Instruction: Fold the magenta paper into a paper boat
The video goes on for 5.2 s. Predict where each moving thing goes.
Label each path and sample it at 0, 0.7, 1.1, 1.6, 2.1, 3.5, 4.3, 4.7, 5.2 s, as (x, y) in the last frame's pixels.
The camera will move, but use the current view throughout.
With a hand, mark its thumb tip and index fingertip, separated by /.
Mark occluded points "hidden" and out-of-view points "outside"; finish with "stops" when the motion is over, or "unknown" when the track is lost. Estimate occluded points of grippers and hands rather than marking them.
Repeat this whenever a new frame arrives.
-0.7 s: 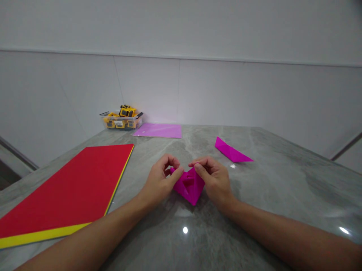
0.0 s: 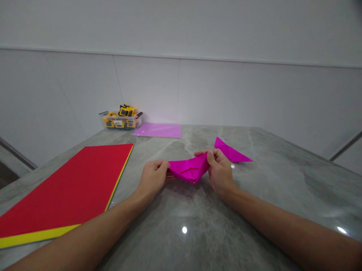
magenta paper boat: (189, 169) (185, 166) (186, 179) (189, 183) (191, 190) (182, 170) (184, 172) (189, 178) (189, 182)
left hand: (171, 164)/(178, 168) (175, 177)/(182, 158) (185, 180)/(188, 174) (187, 190)/(190, 180) (190, 190)/(201, 192) (181, 169)/(177, 156) (187, 176)/(186, 161) (194, 182)/(191, 171) (192, 178)/(186, 183)
right hand: (207, 150)/(203, 155) (198, 171)/(187, 155) (193, 168)/(185, 165) (196, 164)/(188, 165) (196, 172)/(184, 166) (185, 181)/(194, 153) (186, 174)/(192, 166) (186, 169)/(191, 168) (188, 164)/(193, 175)

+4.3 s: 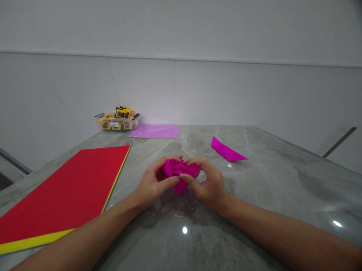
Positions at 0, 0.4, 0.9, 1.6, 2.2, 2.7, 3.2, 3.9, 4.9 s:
magenta paper boat: (180, 172) (185, 179) (185, 182) (185, 180) (180, 166) (180, 167) (182, 164) (176, 189) (196, 185)
left hand: (183, 177)/(182, 162) (190, 182)/(188, 172) (188, 179)/(182, 184) (182, 169)/(180, 181) (160, 157)/(167, 154) (165, 155)/(169, 153) (157, 155)/(164, 151) (184, 196)/(186, 194) (179, 191)/(186, 174)
right hand: (182, 175)/(188, 166) (182, 170)/(187, 168) (185, 165)/(190, 176) (193, 157)/(188, 169) (203, 149)/(198, 158) (178, 186)/(187, 157) (185, 165)/(196, 156) (183, 185)/(185, 168) (189, 192)/(183, 175)

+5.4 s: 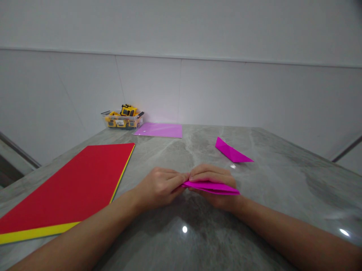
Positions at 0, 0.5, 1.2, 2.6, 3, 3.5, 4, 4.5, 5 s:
magenta paper boat: (209, 187) (187, 176) (184, 189) (183, 185) (183, 186) (185, 188) (183, 193) (181, 195) (179, 181)
left hand: (186, 187)/(193, 181) (194, 190)/(192, 187) (191, 170)/(196, 188) (182, 163)/(175, 186) (187, 166)/(180, 191) (186, 166)/(177, 191) (187, 167)/(178, 193) (189, 171)/(174, 191) (180, 163)/(175, 181)
right hand: (193, 190)/(188, 183) (187, 178)/(189, 184) (188, 171)/(197, 192) (174, 208)/(186, 223) (177, 193)/(189, 206) (179, 196)/(185, 215) (181, 198)/(192, 216) (189, 201)/(200, 219) (184, 176)/(192, 195)

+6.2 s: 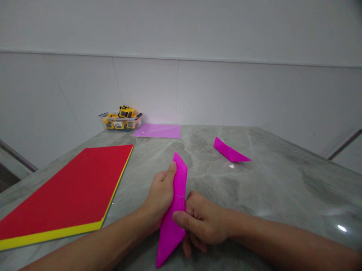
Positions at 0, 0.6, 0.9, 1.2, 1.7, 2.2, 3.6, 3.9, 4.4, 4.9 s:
magenta paper boat: (176, 205) (171, 200) (170, 203) (171, 188) (167, 182) (182, 190) (186, 170) (179, 179) (185, 191) (182, 189)
left hand: (179, 161)/(174, 184) (164, 159)/(167, 178) (173, 162)/(172, 181) (164, 155)/(169, 168) (171, 166)/(172, 173) (186, 168)/(180, 186) (172, 155)/(175, 161) (172, 161)/(173, 161) (183, 170)/(183, 163) unknown
right hand: (172, 215)/(192, 255) (171, 222)/(184, 252) (173, 230)/(182, 245) (175, 205)/(186, 221) (173, 213)/(180, 221) (179, 184)/(185, 203) (182, 177)/(182, 186) (179, 192)/(174, 192) (177, 183)/(181, 187) (186, 181)/(186, 189)

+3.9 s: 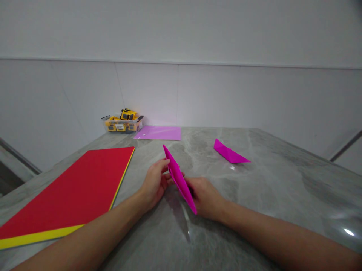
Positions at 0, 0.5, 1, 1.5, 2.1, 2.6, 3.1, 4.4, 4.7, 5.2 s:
magenta paper boat: (179, 180) (185, 192) (182, 190) (181, 191) (183, 191) (184, 192) (183, 190) (181, 173) (181, 179) (176, 179)
magenta paper boat: (230, 154) (230, 154) (230, 154) (230, 154) (230, 154) (230, 154) (230, 154) (189, 148) (181, 158) (179, 162)
left hand: (172, 162)/(174, 162) (183, 171)/(184, 165) unknown
right hand: (180, 193)/(175, 193) (177, 184)/(181, 188) (186, 183)/(187, 190) (187, 184)/(188, 190) (187, 183)/(188, 188) (186, 182)/(187, 188) (187, 181)/(188, 188) (199, 165)/(197, 165) (197, 170)/(194, 171) (198, 175)/(194, 176)

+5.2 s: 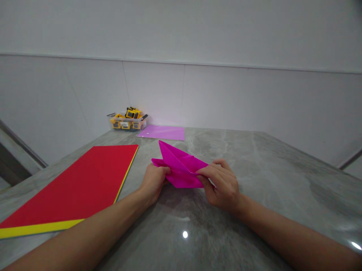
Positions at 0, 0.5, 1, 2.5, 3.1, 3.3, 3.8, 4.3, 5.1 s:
magenta paper boat: (179, 178) (177, 180) (175, 166) (176, 181) (173, 202) (173, 203) (174, 202) (174, 197) (180, 188)
magenta paper boat: (183, 162) (179, 164) (182, 158) (182, 174) (191, 195) (190, 195) (195, 184) (200, 178) (203, 175)
left hand: (172, 174)/(172, 167) (173, 170)/(172, 165) (178, 168)/(177, 160) (171, 166)/(171, 157) (186, 168)/(184, 170) (184, 166)/(182, 169) (184, 165)/(173, 165) (179, 174)/(179, 172) (182, 179)/(182, 185)
right hand: (201, 175)/(198, 177) (201, 179)/(192, 181) (199, 171)/(190, 172) (192, 179)/(191, 175) (182, 192)/(180, 162) (179, 194)/(179, 163) (188, 176)/(191, 158) (195, 171)/(198, 156) (200, 167)/(204, 153)

